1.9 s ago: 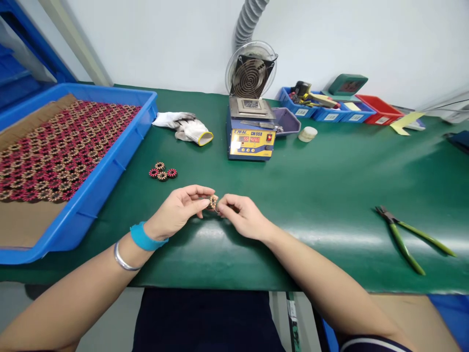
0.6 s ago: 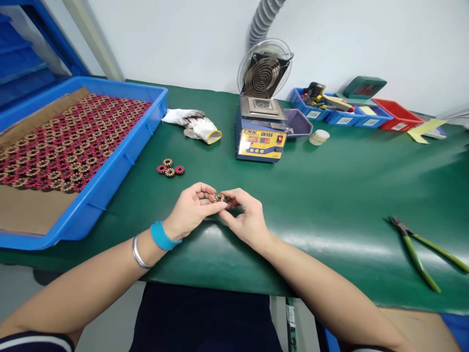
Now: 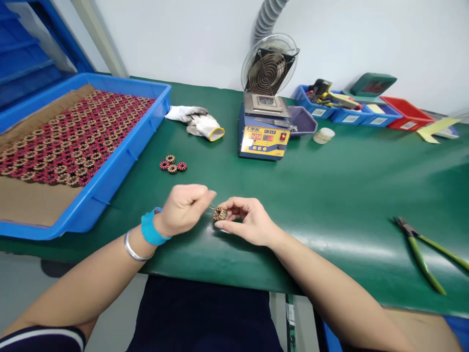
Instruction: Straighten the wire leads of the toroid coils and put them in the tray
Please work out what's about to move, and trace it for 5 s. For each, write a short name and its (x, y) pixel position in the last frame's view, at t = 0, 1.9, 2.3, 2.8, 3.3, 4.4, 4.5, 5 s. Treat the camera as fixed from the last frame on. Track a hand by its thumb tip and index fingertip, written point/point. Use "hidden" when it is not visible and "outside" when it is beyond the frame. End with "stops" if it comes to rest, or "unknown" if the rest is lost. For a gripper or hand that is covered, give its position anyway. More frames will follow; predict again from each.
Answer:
red-wound toroid coil: (163, 165) (163, 165) (163, 164) (221, 196) (222, 197) stops
right hand: (213, 227)/(217, 215) outside (232, 207)/(226, 204) (221, 208)/(224, 185) (223, 202)/(224, 203) (228, 198)/(230, 195) (224, 203)/(225, 200) (224, 202)/(226, 204)

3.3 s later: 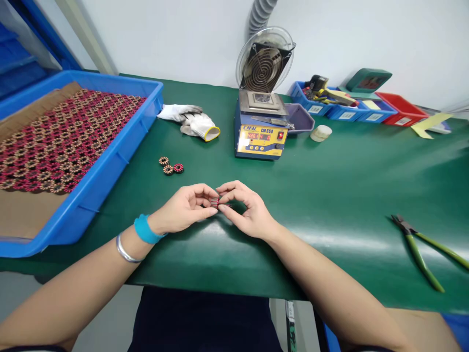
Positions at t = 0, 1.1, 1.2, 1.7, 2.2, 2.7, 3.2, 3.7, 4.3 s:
right hand: (220, 206)/(220, 208) (224, 203)/(227, 198) (220, 207)/(222, 204) (220, 206)/(223, 208) (224, 207)/(225, 210) (221, 199)/(221, 203) (233, 192)/(235, 202) (219, 209)/(222, 211) (231, 191)/(234, 197)

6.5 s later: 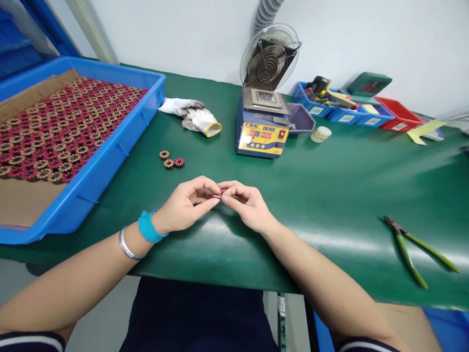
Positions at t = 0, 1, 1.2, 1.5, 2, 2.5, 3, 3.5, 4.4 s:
red-wound toroid coil: (218, 196) (213, 191) (213, 190) (216, 195) (214, 191) (214, 193) (208, 201) (206, 203) (204, 202)
left hand: (221, 200)/(220, 197) (218, 198)/(216, 189) (217, 197)/(215, 188) (219, 201)/(219, 192) (219, 199)/(216, 188) (220, 200)/(216, 191) (216, 209)/(219, 206) (219, 209)/(213, 212) (215, 203)/(213, 208)
right hand: (220, 197)/(224, 203) (218, 203)/(221, 206) (219, 204)/(222, 198) (222, 193)/(223, 200) (227, 197)/(217, 193) (226, 197)/(216, 194) (222, 204)/(219, 210) (221, 208)/(219, 213) (221, 202)/(220, 209)

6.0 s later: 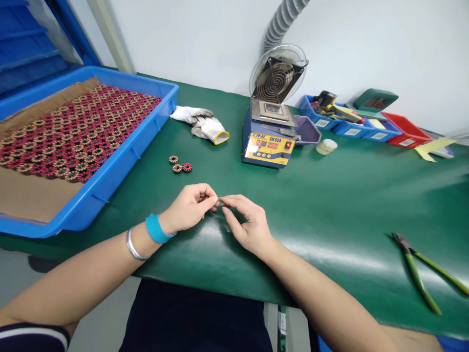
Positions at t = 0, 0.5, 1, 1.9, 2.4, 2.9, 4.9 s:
left hand: (222, 199)/(217, 205) (221, 208)/(219, 213) (220, 213)/(217, 222) (220, 210)/(217, 217) (219, 209)/(216, 218) (219, 212)/(216, 220) (215, 193)/(215, 199)
right hand: (225, 208)/(216, 202) (227, 207)/(218, 204) (224, 209)/(227, 219) (224, 213)/(225, 215) (224, 209)/(225, 216) (224, 208)/(225, 219) (226, 200)/(226, 200)

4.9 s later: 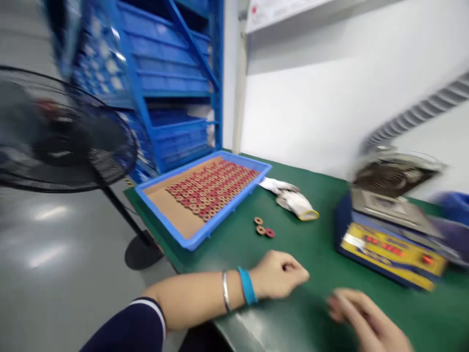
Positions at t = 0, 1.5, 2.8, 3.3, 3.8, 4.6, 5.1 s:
gold-wound toroid coil: (258, 221) (258, 221) hidden hidden (261, 222) (300, 266) (320, 300)
left hand: (307, 277)/(307, 284) (320, 298)/(312, 261) unknown
right hand: (324, 294)/(320, 294) (343, 289)/(340, 301) unknown

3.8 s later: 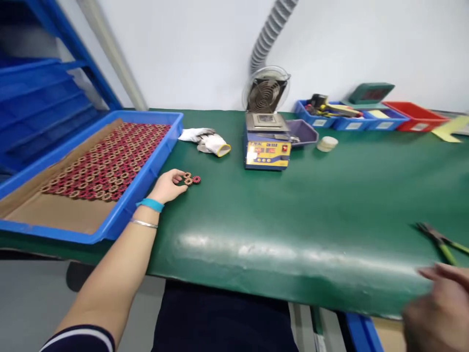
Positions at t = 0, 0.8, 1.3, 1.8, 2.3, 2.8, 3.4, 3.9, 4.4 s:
gold-wound toroid coil: (186, 175) (215, 194) (230, 209) (229, 209) (230, 210) (227, 206) (229, 208) stops
left hand: (186, 187)/(185, 176) (218, 198)/(215, 188) (234, 216)/(234, 206) (234, 218)/(232, 207) (233, 218)/(230, 207) (232, 214)/(230, 202) (232, 217)/(231, 206) (232, 217)/(234, 203) (234, 213)/(236, 206)
right hand: (378, 262)/(385, 254) (229, 215)/(234, 185) (233, 214)/(233, 214) (242, 202)/(247, 204) (231, 214)/(235, 215) (231, 221)/(235, 224) (231, 209)/(234, 215) (239, 200)/(241, 206) (231, 211)/(236, 214)

